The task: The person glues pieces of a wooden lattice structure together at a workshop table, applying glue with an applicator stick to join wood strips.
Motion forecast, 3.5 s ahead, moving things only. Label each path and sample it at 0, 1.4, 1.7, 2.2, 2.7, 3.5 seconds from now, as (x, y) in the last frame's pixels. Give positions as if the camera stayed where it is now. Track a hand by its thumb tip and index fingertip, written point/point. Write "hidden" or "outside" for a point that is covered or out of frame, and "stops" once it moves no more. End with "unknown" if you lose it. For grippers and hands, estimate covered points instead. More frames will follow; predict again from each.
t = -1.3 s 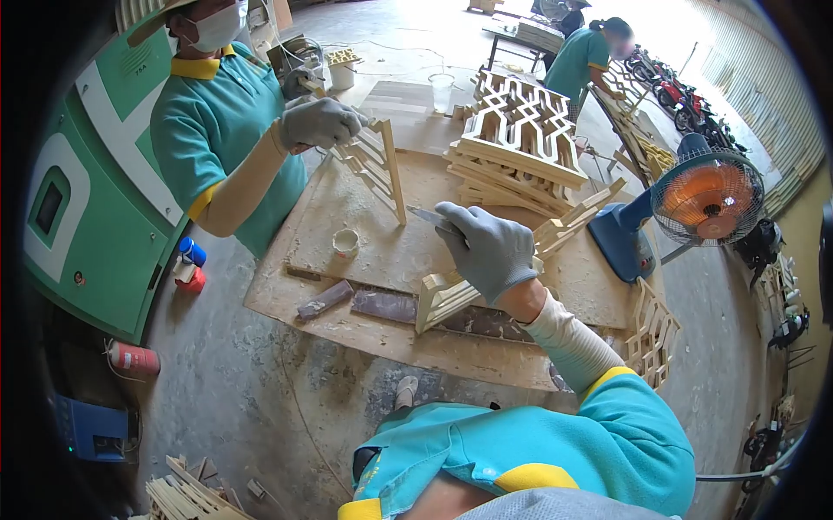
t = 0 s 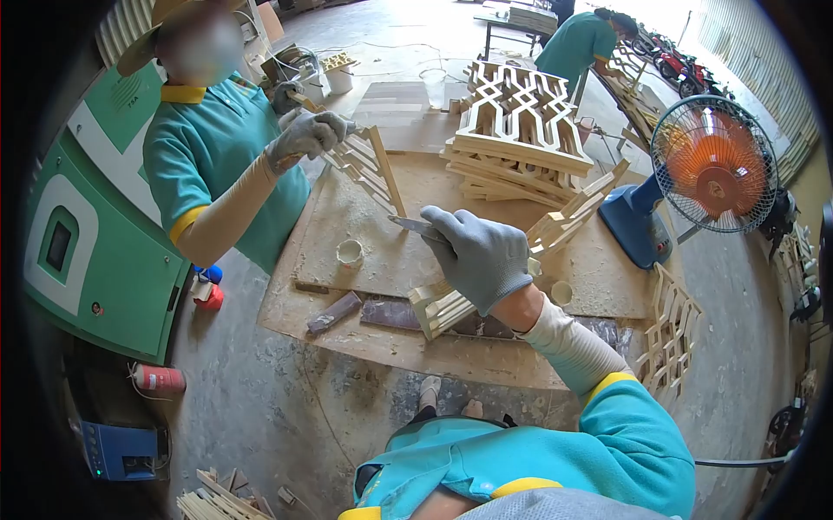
wooden lattice panel: (536, 242) (556, 258) (562, 252) (571, 256) (572, 258) (568, 252)
flat metal glue applicator blade: (419, 227) (607, 322) (617, 339) stops
left hand: (377, 452)/(377, 457) (466, 293)/(454, 286) (469, 298)/(458, 289) (474, 308)/(469, 300) (474, 306)/(469, 298) (469, 301)/(463, 291)
right hand: (429, 232)/(436, 218) (597, 317)/(608, 311) (574, 407)/(573, 405) (513, 494)/(513, 488) (503, 510)/(503, 506) (499, 500)/(505, 496)

